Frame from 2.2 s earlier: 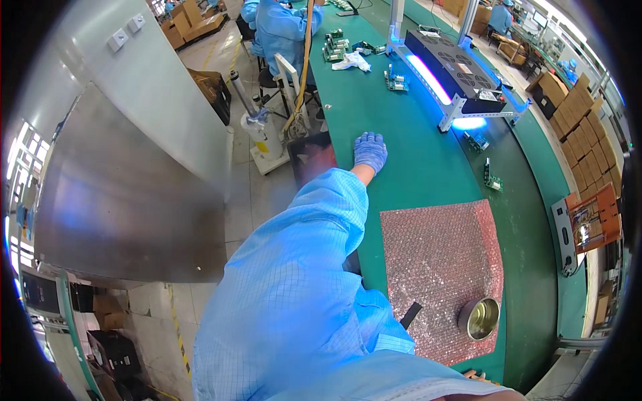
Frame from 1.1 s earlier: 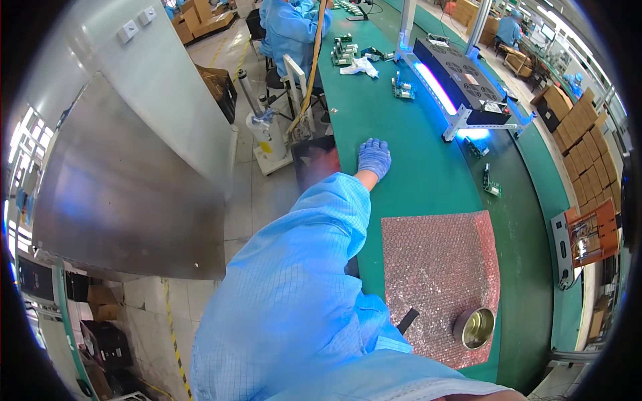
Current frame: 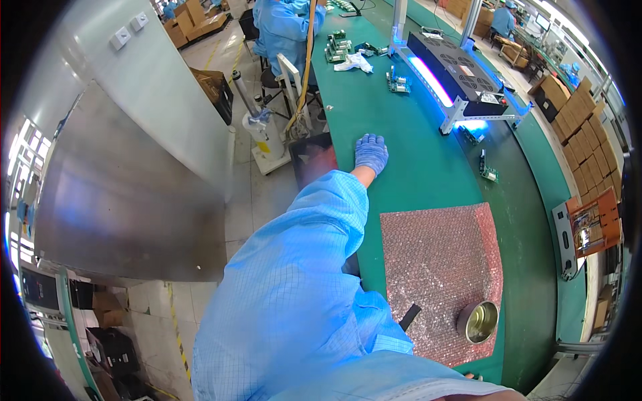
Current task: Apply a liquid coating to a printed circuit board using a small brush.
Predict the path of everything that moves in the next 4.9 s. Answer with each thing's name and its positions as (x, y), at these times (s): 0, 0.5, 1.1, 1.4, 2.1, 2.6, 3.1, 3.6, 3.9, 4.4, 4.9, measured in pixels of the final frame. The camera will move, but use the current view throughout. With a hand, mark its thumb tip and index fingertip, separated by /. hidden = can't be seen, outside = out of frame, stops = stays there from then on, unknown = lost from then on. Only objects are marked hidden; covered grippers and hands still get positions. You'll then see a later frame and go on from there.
small wooden-handled brush: (472, 376) (473, 377) (479, 381) (484, 384) stops

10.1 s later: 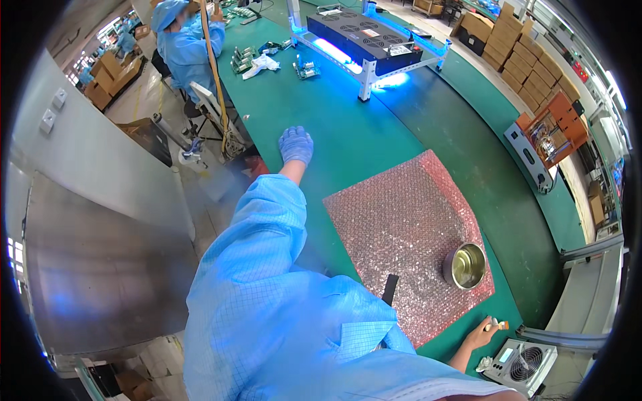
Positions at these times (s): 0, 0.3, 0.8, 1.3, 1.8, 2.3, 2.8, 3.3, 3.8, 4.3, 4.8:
left hand: (307, 135)/(299, 129) (306, 135)/(299, 129) (307, 134)/(299, 129) (307, 134)/(299, 129) (320, 133)/(312, 126) stops

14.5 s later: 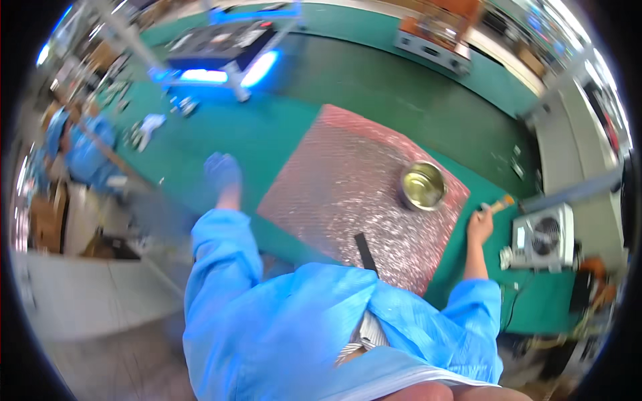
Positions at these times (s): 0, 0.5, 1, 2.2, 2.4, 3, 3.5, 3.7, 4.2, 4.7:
left hand: (228, 157)/(223, 160) (225, 155)/(214, 154) stops

